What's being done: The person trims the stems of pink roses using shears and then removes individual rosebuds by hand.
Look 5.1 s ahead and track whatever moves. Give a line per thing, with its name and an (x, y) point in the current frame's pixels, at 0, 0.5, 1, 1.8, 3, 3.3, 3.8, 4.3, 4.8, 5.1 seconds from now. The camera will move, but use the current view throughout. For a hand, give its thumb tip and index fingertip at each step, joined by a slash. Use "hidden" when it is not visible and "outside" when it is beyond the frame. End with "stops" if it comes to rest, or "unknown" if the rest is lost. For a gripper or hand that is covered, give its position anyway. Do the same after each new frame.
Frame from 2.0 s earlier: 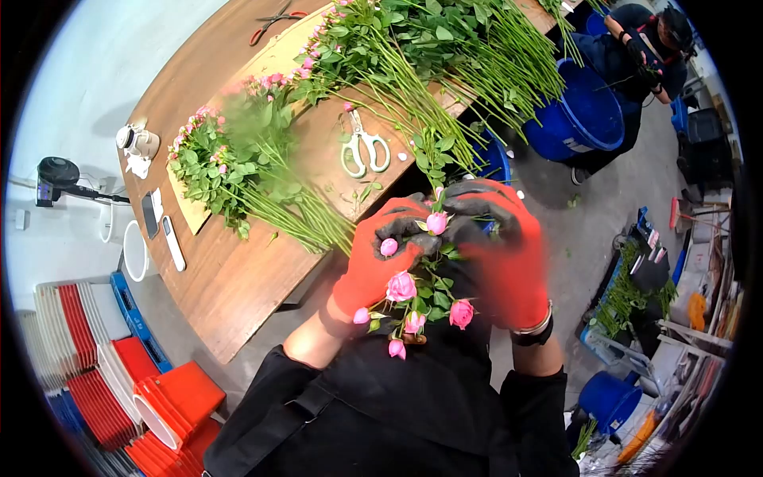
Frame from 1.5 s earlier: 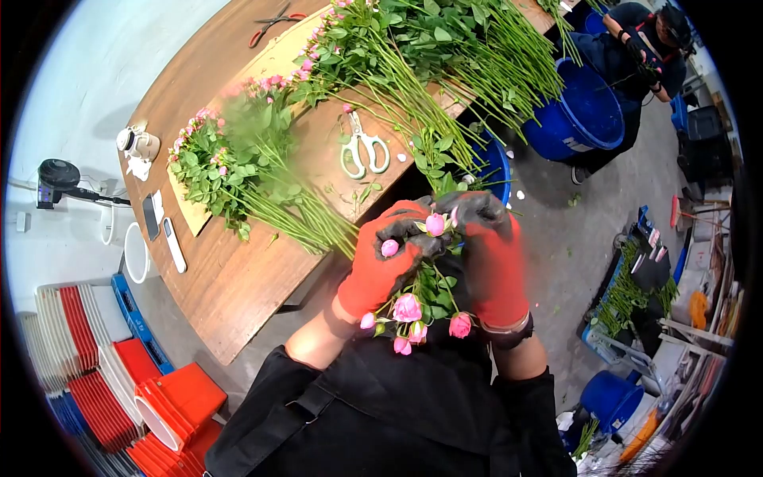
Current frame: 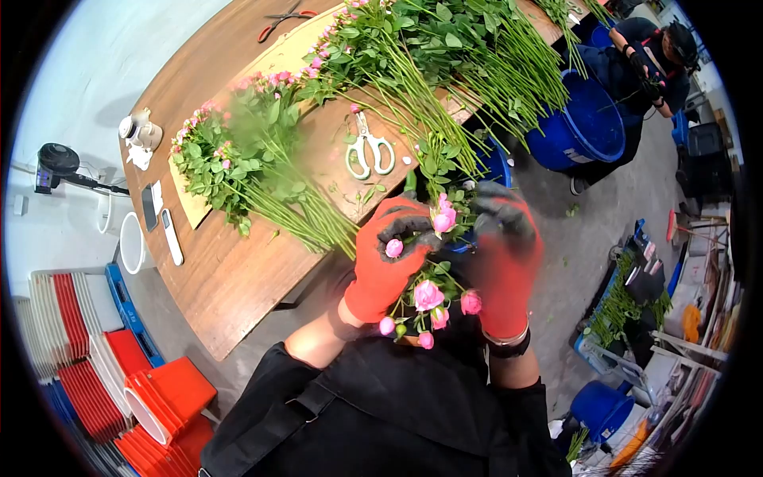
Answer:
pink spray rose stem: (432, 265) (434, 266) (435, 266) (434, 265) (444, 255) (447, 256) (449, 254) (450, 256) (451, 274) (460, 293)
left hand: (426, 249)/(429, 225) (432, 249)/(430, 224) (427, 243)/(431, 221) (422, 237)/(433, 224) (442, 244)/(443, 211) (444, 246)/(441, 213) (438, 246)/(441, 216) (435, 248)/(441, 215) (443, 266)/(451, 242) (450, 281)/(465, 264)
right hand: (471, 230)/(478, 205) (450, 243)/(466, 219) (464, 231)/(475, 202) (480, 217)/(482, 188) (449, 244)/(471, 195) (453, 243)/(478, 211) (472, 240)/(479, 213) (469, 242)/(478, 209) (489, 257)/(493, 206) (494, 276)/(492, 248)

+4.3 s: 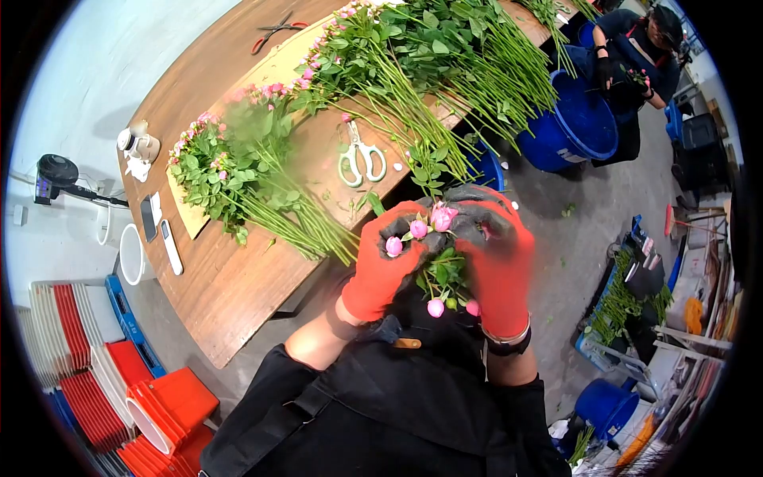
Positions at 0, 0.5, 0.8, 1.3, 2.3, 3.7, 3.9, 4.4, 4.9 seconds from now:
pink spray rose stem: (436, 256) (438, 274) (447, 292) (448, 285) (431, 274) (431, 260) stops
left hand: (421, 248)/(427, 217) (430, 266)/(438, 243) (438, 281)/(452, 263) (441, 272)/(451, 257) (421, 259)/(436, 238) (426, 249)/(422, 229) (428, 252)/(424, 228) (421, 252)/(421, 229) (419, 253)/(421, 229)
right hand: (454, 241)/(461, 209) (474, 255)/(475, 205) (480, 274)/(476, 246) (479, 253)/(465, 240) (468, 230)/(466, 204) (440, 247)/(454, 225) (436, 252)/(452, 227) (444, 246)/(457, 222) (458, 243)/(476, 228)

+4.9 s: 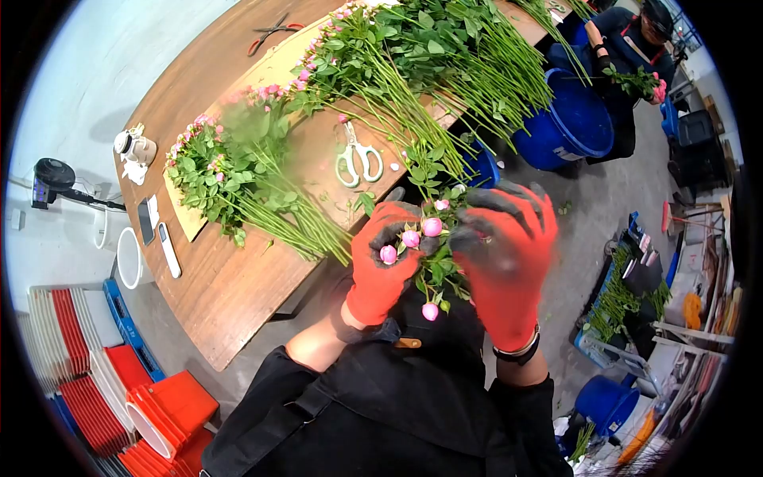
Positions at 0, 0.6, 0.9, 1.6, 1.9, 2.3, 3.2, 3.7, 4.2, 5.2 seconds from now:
pink spray rose stem: (434, 255) (422, 241) (425, 244) (436, 249) (430, 253) (432, 255) (428, 257) (430, 256) (431, 260) (446, 296)
left hand: (418, 251)/(420, 227) (416, 243)/(407, 222) (418, 244)/(412, 223) (415, 247)/(420, 223) (406, 245)/(413, 214) (428, 246)/(424, 216) (425, 247)/(424, 219) (415, 244)/(423, 213) (423, 249)/(433, 219) (438, 284)/(459, 265)
right hand: (457, 240)/(474, 225) (439, 251)/(454, 224) (440, 247)/(450, 214) (462, 228)/(471, 202) (501, 231)/(514, 194) (458, 253)/(471, 212) (433, 245)/(458, 219) (453, 232)/(469, 204) (448, 241)/(458, 217) (481, 271)/(472, 247)

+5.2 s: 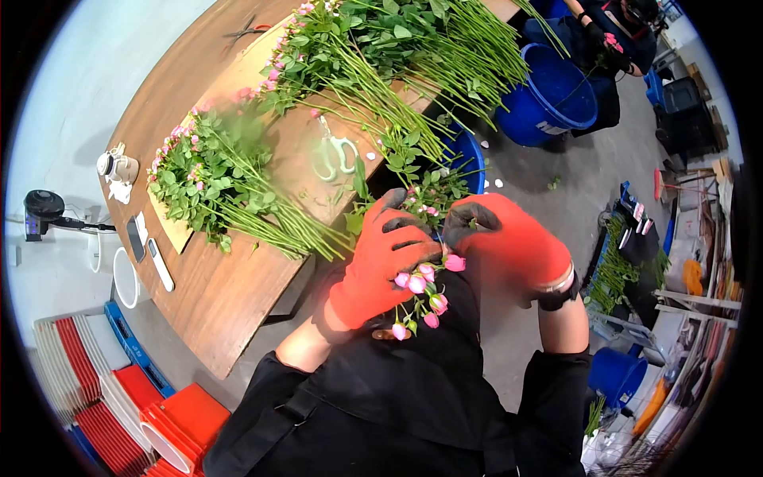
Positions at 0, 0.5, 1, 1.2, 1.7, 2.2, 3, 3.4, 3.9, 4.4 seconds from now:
pink spray rose stem: (427, 284) (402, 252) (404, 257) (405, 257) (400, 250) (399, 248) (411, 259) (413, 261) (402, 249) (401, 252)
left hand: (417, 272)/(437, 250) (391, 245)/(401, 218) (395, 252)/(409, 223) (395, 248)/(404, 218) (398, 236)/(389, 211) (398, 235)/(389, 210) (404, 247)/(409, 224) (405, 255)/(415, 231) (391, 242)/(398, 213) (395, 246)/(390, 215)
right hand: (461, 254)/(449, 231) (446, 231)/(445, 194) (424, 235)/(428, 208) (443, 212)/(440, 192) (413, 236)/(425, 206) (416, 227)/(427, 207) (430, 233)/(430, 200) (442, 222)/(428, 209) (434, 227)/(438, 195) (418, 235)/(428, 208)

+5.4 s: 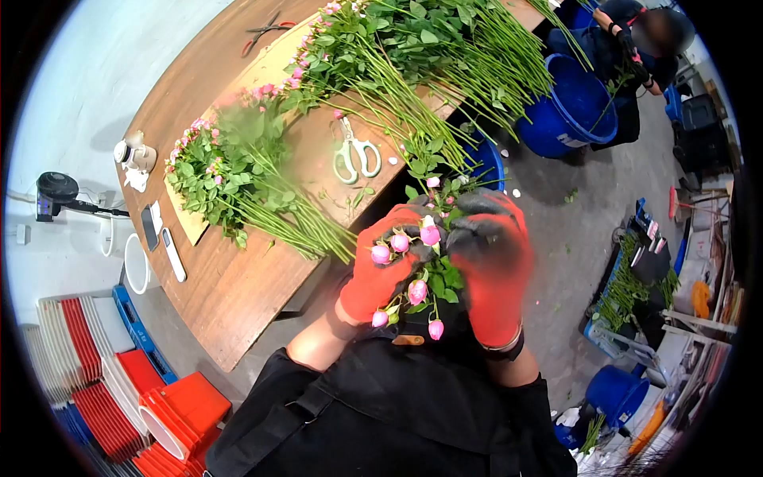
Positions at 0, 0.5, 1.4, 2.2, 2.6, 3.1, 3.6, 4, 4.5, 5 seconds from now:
pink spray rose stem: (424, 265) (425, 265) (421, 257) (426, 255) (425, 258) (424, 252) (425, 262) (431, 263) (434, 284) (435, 286)
left hand: (415, 259)/(427, 229) (413, 264)/(424, 231) (424, 253)/(423, 223) (421, 255)/(419, 225) (420, 256)/(418, 225) (410, 255)/(415, 223) (416, 261)/(425, 232) (421, 265)/(433, 242) (427, 280)/(442, 260) (425, 283)/(446, 263)
right hand: (447, 243)/(467, 218) (446, 251)/(456, 226) (444, 269)/(459, 236) (457, 245)/(459, 213) (435, 252)/(450, 223) (459, 241)/(462, 217) (439, 254)/(445, 224) (470, 235)/(473, 211) (467, 270)/(459, 243) (474, 247)/(466, 219)

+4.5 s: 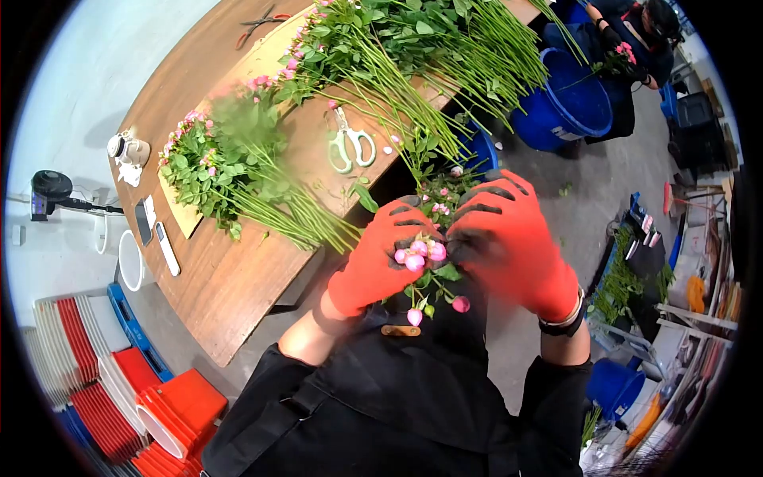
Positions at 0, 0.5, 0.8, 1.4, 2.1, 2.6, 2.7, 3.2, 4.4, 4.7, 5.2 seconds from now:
pink spray rose stem: (432, 270) (433, 272) (422, 258) (424, 262) (433, 270) (432, 273) (433, 272) (426, 264) (359, 185) (353, 176) (356, 164)
left hand: (425, 266)/(439, 246) (422, 268)/(443, 248) (416, 251)/(428, 229) (417, 257)/(428, 236) (429, 266)/(443, 239) (426, 260)/(441, 242) (425, 261)/(440, 241) (417, 256)/(426, 235) (317, 181)/(334, 139) (276, 155)/(300, 119) (321, 176)/(306, 138)
right hand: (464, 255)/(457, 227) (471, 233)/(463, 205) (452, 251)/(446, 213) (451, 229)/(457, 208) (467, 260)/(457, 229) (472, 241)/(467, 206) (470, 251)/(464, 216) (465, 232)/(459, 209) (440, 251)/(433, 202) (441, 258)/(433, 233) (453, 255)/(443, 233)

